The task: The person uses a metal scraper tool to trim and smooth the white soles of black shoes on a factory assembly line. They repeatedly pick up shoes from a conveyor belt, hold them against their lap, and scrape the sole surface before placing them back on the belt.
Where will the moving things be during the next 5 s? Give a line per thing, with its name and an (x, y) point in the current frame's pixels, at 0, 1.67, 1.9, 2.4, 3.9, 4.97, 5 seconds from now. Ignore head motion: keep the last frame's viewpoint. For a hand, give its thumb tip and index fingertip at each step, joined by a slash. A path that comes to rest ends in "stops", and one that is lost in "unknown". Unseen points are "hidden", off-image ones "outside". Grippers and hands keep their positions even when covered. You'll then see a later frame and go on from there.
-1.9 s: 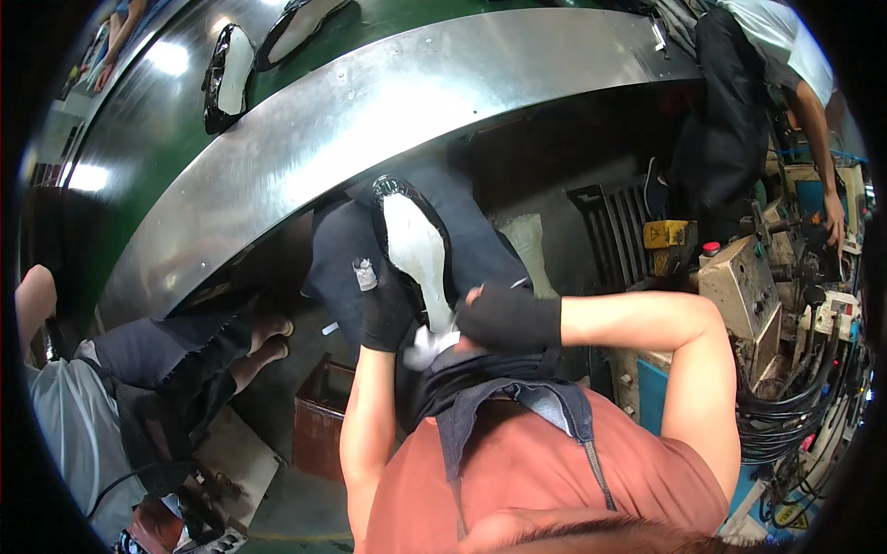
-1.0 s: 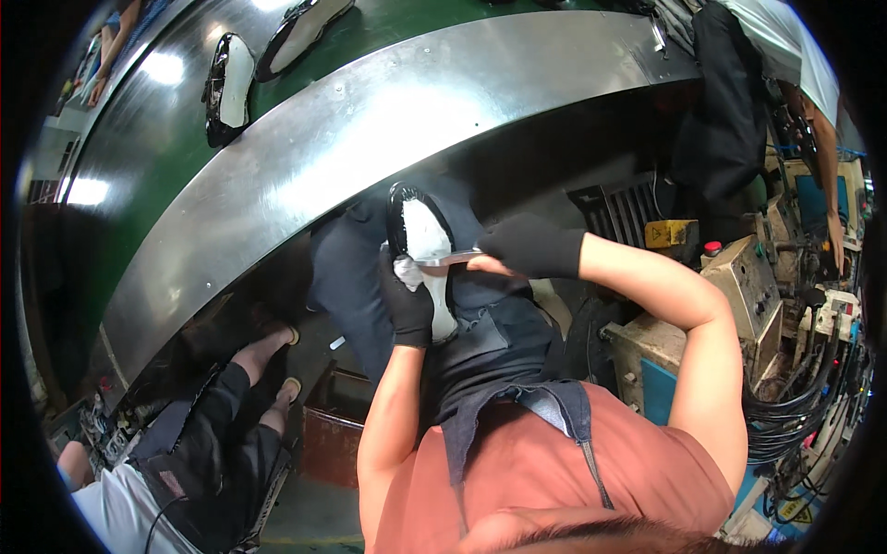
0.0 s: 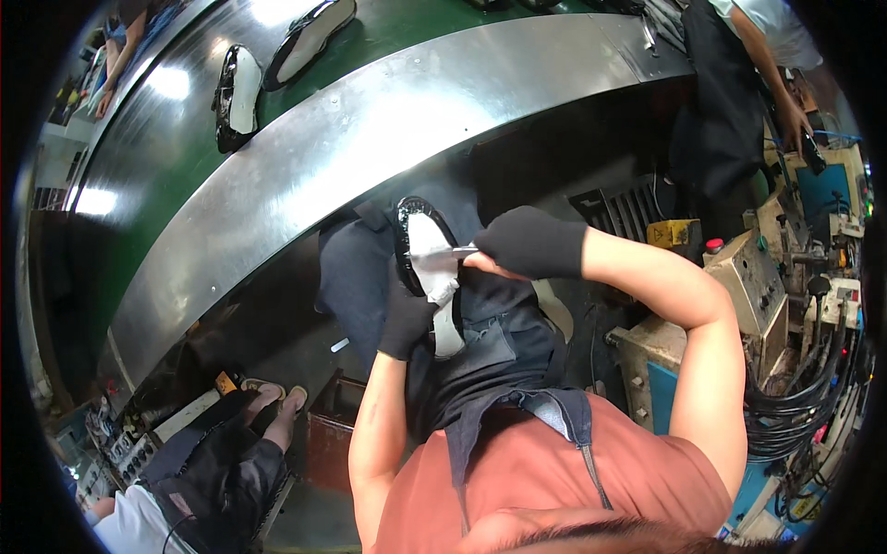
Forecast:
metal lasting pliers (scraper tool): (450, 255) (477, 270) (478, 269) (447, 226) (422, 287) hidden hidden
glossy black shoe with white sole: (431, 274) outside stops
glossy black shoe with white sole: (310, 40) (322, 29) (312, 25) (401, 298) (397, 278) (428, 351) (428, 351)
left hand: (451, 286)/(419, 251) (311, 72)/(291, 59) (299, 37)/(314, 43) (420, 329)/(394, 287) (343, 238)/(390, 229) (383, 324)/(423, 290) (385, 323)/(423, 290)
right hand: (473, 273)/(494, 255) (494, 281)/(484, 315) (494, 278)/(484, 312) (472, 255)/(449, 254) (429, 282)/(416, 309) (494, 385)/(492, 364) (493, 384)/(491, 363)

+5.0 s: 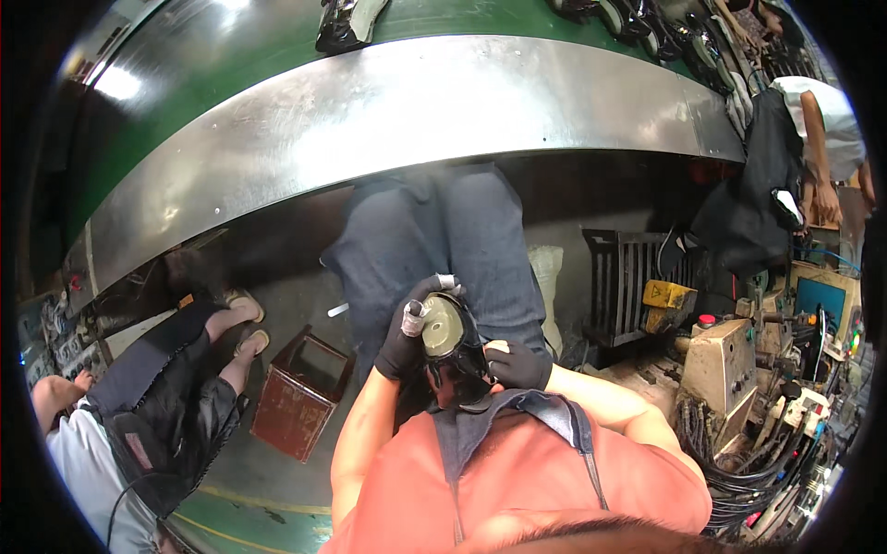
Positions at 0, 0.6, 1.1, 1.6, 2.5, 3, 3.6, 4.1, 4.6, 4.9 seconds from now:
metal lasting pliers (scraper tool): hidden hidden (461, 259) (481, 268) (445, 316) (489, 319) (469, 319) (469, 359) (449, 418) (458, 414)
glossy black shoe with white sole: (452, 349) (459, 360) (446, 283) (446, 280) (438, 275) (447, 280) (447, 272) (452, 274) (453, 283) (456, 281)
left hand: (413, 307)/(451, 281) (433, 310)/(459, 301) (436, 277)/(417, 253) (455, 301)/(420, 268) (447, 283)/(399, 246) (420, 311)/(453, 315) (453, 325)/(448, 309) (470, 340)/(454, 324) (473, 348)/(450, 311) (473, 355)/(440, 312)
right hand: (488, 393)/(491, 372) (490, 378)/(486, 365) (472, 282)/(466, 300) (485, 283)/(502, 287) (471, 331)/(481, 314) (504, 333)/(515, 341) (488, 337)/(505, 328) (496, 379)/(516, 361) (474, 423)/(479, 388) (481, 405)/(493, 376)

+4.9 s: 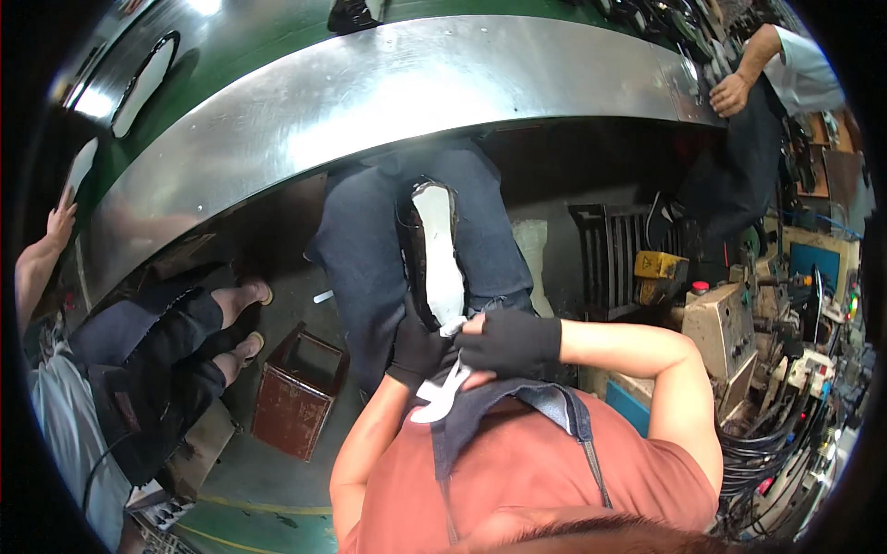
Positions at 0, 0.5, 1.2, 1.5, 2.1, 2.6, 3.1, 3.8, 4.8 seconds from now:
metal lasting pliers (scraper tool): (445, 389) (485, 303) (473, 290) (464, 271) (440, 295) (472, 256) (448, 259) (493, 271) (485, 267)
glossy black shoe with white sole: (437, 256) (403, 257) (462, 239) (443, 232) (431, 239) (445, 236) (440, 239) (426, 246) outside
glossy black shoe with white sole: (356, 14) (356, 14) (356, 14) (356, 14) (356, 14) (356, 14) (356, 14) (356, 14) outside
left hand: (459, 330)/(422, 289) (393, 240)/(356, 203) (462, 304)/(427, 269) (423, 255)/(394, 233) (386, 233)/(415, 220) (425, 241)/(416, 223) (454, 278)/(416, 222) (445, 286)/(396, 217) (408, 1)/(368, 2)
right hand: (468, 378)/(479, 349) (510, 322)/(520, 322) (490, 301)/(515, 298) (485, 277)/(505, 267) (466, 305)/(472, 299) (495, 276)/(515, 263) (472, 273)/(501, 259) (504, 290)/(497, 302) (497, 272)/(481, 298)

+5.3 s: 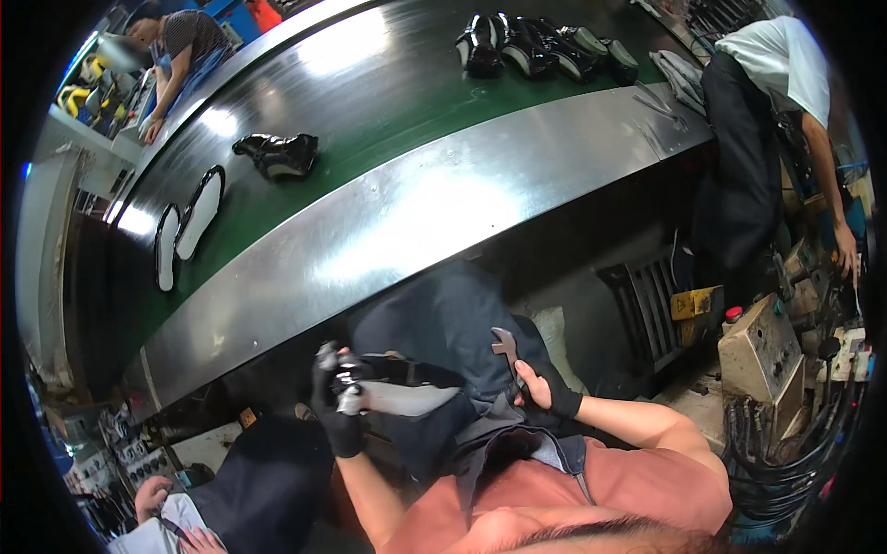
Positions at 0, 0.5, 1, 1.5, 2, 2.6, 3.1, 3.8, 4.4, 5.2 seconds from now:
metal lasting pliers (scraper tool): (510, 356) (465, 373) (443, 354) (442, 355) (444, 370) (447, 390) (466, 339) (465, 342) (491, 394) (443, 427)
glossy black shoe with white sole: (395, 386) (430, 369) (427, 365) (425, 365) (452, 425) (430, 372) (443, 366) (446, 364) (448, 370) (455, 354)
left hand: (352, 389)/(336, 356) (387, 323)/(428, 318) (391, 324)/(431, 317) (400, 334)/(435, 327) (402, 407)/(441, 372) (396, 353)/(420, 338) (456, 378)/(423, 355) (434, 344)/(410, 328) (432, 408)/(462, 394) (475, 404)/(472, 390)
right hand: (519, 360)/(506, 384) (479, 386)/(467, 401) (450, 374)/(451, 378) (453, 374)/(460, 389) (506, 456)/(502, 441) (460, 406)/(464, 414) (478, 348)/(487, 359) (482, 350)/(514, 337) (504, 404)/(518, 407) (463, 427)/(466, 411)

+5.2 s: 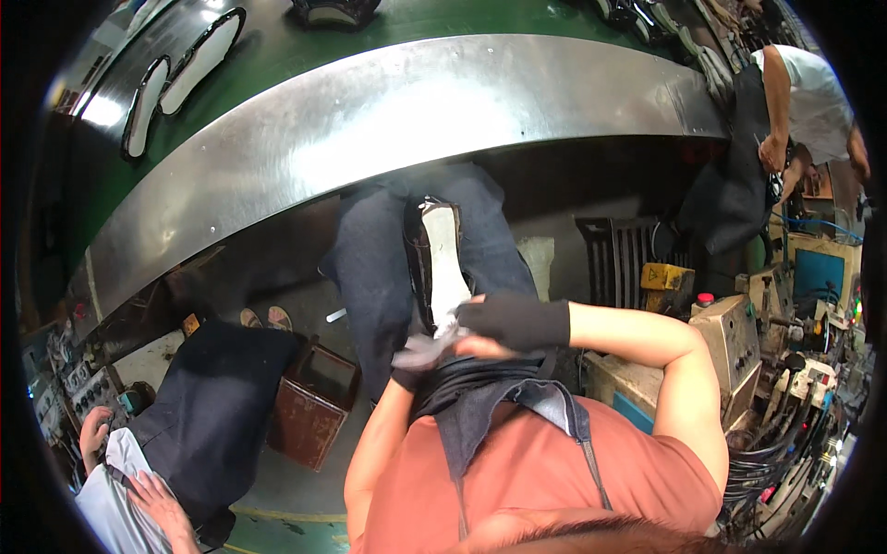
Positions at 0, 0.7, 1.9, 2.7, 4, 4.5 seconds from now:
metal lasting pliers (scraper tool): (437, 346) (461, 352) (469, 274) (481, 278) (447, 299) (470, 288)
glossy black shoe with white sole: (442, 266) (446, 273) (441, 242) (432, 253) (440, 255) (440, 252)
left hand: (454, 325)/(450, 309) (456, 343)/(437, 306) (443, 290)/(407, 259) (408, 258)/(418, 250) (413, 256)/(423, 234) (434, 249)/(415, 224)
right hand: (464, 348)/(463, 331) (488, 354)/(504, 336) (486, 286)/(505, 270) (494, 296)/(511, 296) (479, 323)/(498, 304) (505, 307)/(523, 298)

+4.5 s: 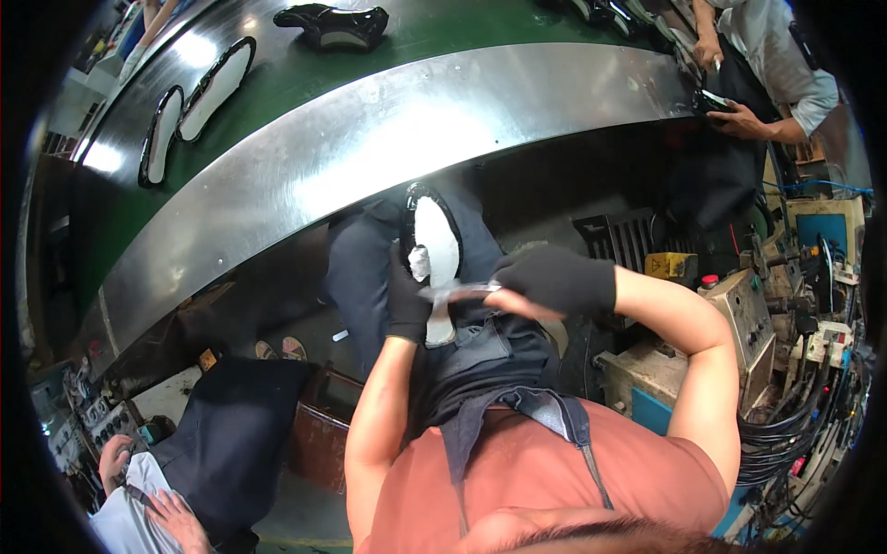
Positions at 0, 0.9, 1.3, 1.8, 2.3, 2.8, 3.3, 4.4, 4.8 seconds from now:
metal lasting pliers (scraper tool): (460, 291) (506, 284) (504, 283) (498, 290) (501, 290) (490, 292) (500, 275) (428, 264) (442, 278)
glossy black shoe with white sole: (333, 26) (333, 26) (333, 26) (362, 17) (383, 10) stops
glossy black shoe with white sole: (434, 263) (430, 249) outside stops
glossy black shoe with white sole: (218, 90) (218, 90) (218, 90) (218, 90) (226, 83) (232, 90) (383, 275) (417, 267) (421, 272)
left hand: (427, 261)/(408, 240) (425, 245)/(429, 226) (494, 143)/(487, 132) (407, 32)/(389, 31) (208, 92)/(176, 95) (245, 101)/(238, 107) (371, 267)/(351, 223) (405, 222)/(422, 220) (388, 227)/(425, 224)
right hand: (494, 304)/(513, 296) (512, 302)/(494, 323) (516, 293)/(491, 323) (511, 297)/(495, 323) (509, 302)/(500, 327) (499, 303)/(489, 331) (511, 283)/(488, 304) (440, 293)/(442, 304) (452, 276)/(450, 312)

